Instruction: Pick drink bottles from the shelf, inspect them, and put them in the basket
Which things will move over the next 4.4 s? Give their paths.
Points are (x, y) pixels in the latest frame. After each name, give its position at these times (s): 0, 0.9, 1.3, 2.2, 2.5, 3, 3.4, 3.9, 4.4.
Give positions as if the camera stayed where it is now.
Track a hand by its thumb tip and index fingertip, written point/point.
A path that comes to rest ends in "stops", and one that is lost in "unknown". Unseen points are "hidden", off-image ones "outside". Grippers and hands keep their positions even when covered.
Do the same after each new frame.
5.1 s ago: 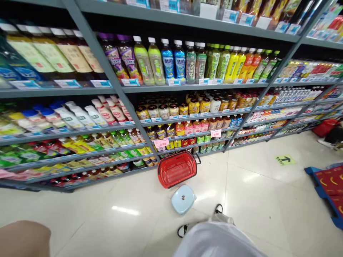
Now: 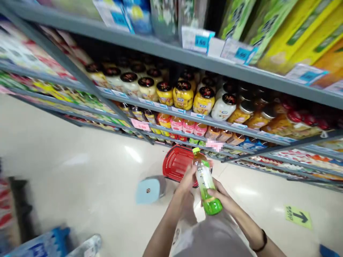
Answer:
green tea bottle with lime cap: (206, 182) outside outside outside (172, 226) (164, 214) (161, 209) (166, 214) (167, 217)
right hand: (209, 190)/(203, 178) outside outside outside/(197, 236) outside/(195, 209) outside/(198, 207) outside/(190, 217) (202, 240)/(217, 250) (196, 246)/(218, 247)

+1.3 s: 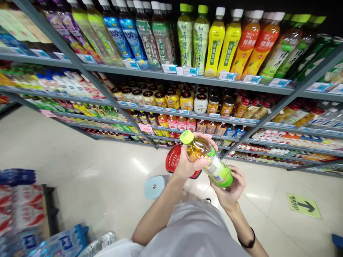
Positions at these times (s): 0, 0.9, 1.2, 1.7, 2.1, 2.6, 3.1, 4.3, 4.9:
green tea bottle with lime cap: (208, 160) (153, 142) (155, 140) (151, 134) (151, 134) (153, 136) (153, 137) (156, 140) (155, 135)
left hand: (209, 163)/(205, 139) (143, 133)/(148, 119) (146, 133)/(146, 118) (134, 118)/(142, 115) (134, 112)/(143, 114) (138, 116)/(143, 117) (138, 115)/(141, 116) (142, 117)/(143, 119) (141, 113)/(143, 116)
right hand: (211, 180)/(231, 171) (159, 172)/(170, 153) (158, 168)/(172, 149) (160, 159)/(172, 146) (165, 157)/(168, 150) (174, 159)/(172, 144) (171, 161)/(173, 144) (177, 148)/(161, 166) (165, 157)/(176, 144)

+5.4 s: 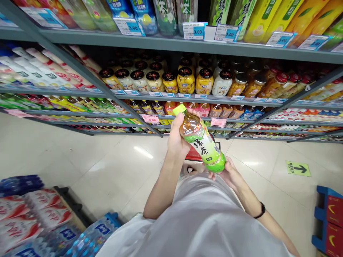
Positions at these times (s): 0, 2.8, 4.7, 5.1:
green tea bottle with lime cap: (200, 141) (199, 141) (222, 135) (222, 135)
green tea bottle with lime cap: hidden hidden outside (323, 55)
left hand: (182, 111)/(189, 113) (202, 142)/(199, 142) unknown

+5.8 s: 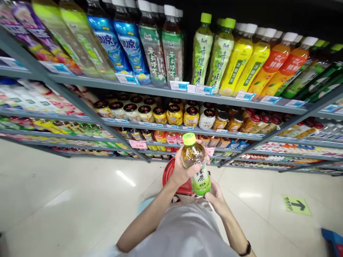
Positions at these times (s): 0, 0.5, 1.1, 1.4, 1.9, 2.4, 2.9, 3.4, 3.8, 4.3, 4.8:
green tea bottle with lime cap: (197, 166) (185, 174) (183, 170) (183, 167) (179, 163) (177, 163) (179, 162) (173, 170) (173, 173) (173, 171) (180, 169)
left hand: (200, 170)/(199, 143) (188, 194)/(186, 154) (183, 188)/(183, 149) (181, 182)/(183, 147) (177, 175)/(178, 144) (175, 173)/(175, 144) (178, 179)/(174, 148) (184, 191)/(178, 155) (160, 178)/(178, 156) (161, 152)/(178, 148) (167, 152)/(180, 150)
right hand: (205, 195)/(200, 175) (193, 206)/(187, 186) (192, 202)/(184, 195) (190, 200)/(181, 189) (188, 196)/(179, 184) (187, 194)/(179, 182) (185, 189)/(182, 179) unknown

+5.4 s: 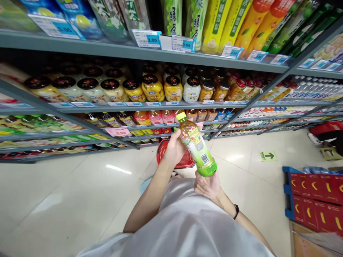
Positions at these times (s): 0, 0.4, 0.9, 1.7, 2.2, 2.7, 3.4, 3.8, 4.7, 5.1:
green tea bottle with lime cap: (196, 145) (230, 148) (254, 153) (270, 163) (262, 165) (265, 162) (276, 162) (274, 165) (269, 170) (250, 173)
left hand: (182, 128)/(194, 124) (223, 130)/(228, 128) (253, 135)/(253, 135) (268, 142)/(265, 141) (259, 146)/(258, 146) (263, 141)/(259, 145) (276, 141)/(266, 144) (275, 143)/(267, 147) (267, 147)/(264, 151) (249, 157)/(242, 164)
right hand: (212, 160)/(201, 182) (242, 161)/(227, 175) (256, 174)/(253, 160) (284, 177)/(263, 178) (276, 171)/(257, 175) (269, 184)/(266, 164) (290, 176)/(274, 173) (280, 170)/(277, 191) (267, 173)/(281, 200) (252, 173)/(254, 186)

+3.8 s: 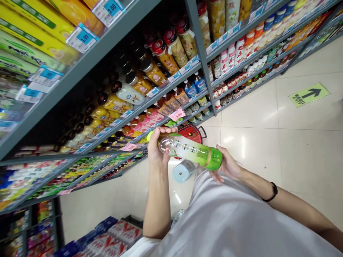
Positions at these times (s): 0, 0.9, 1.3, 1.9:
green tea bottle with lime cap: (185, 149) (191, 154) (193, 157) (188, 151)
left hand: (159, 127)/(163, 133) (165, 132)/(169, 136) (176, 144)/(178, 151) (183, 153)/(178, 158)
right hand: (216, 146)/(209, 174) (215, 150)/(219, 183) (211, 151)/(208, 166) (206, 151)/(206, 153)

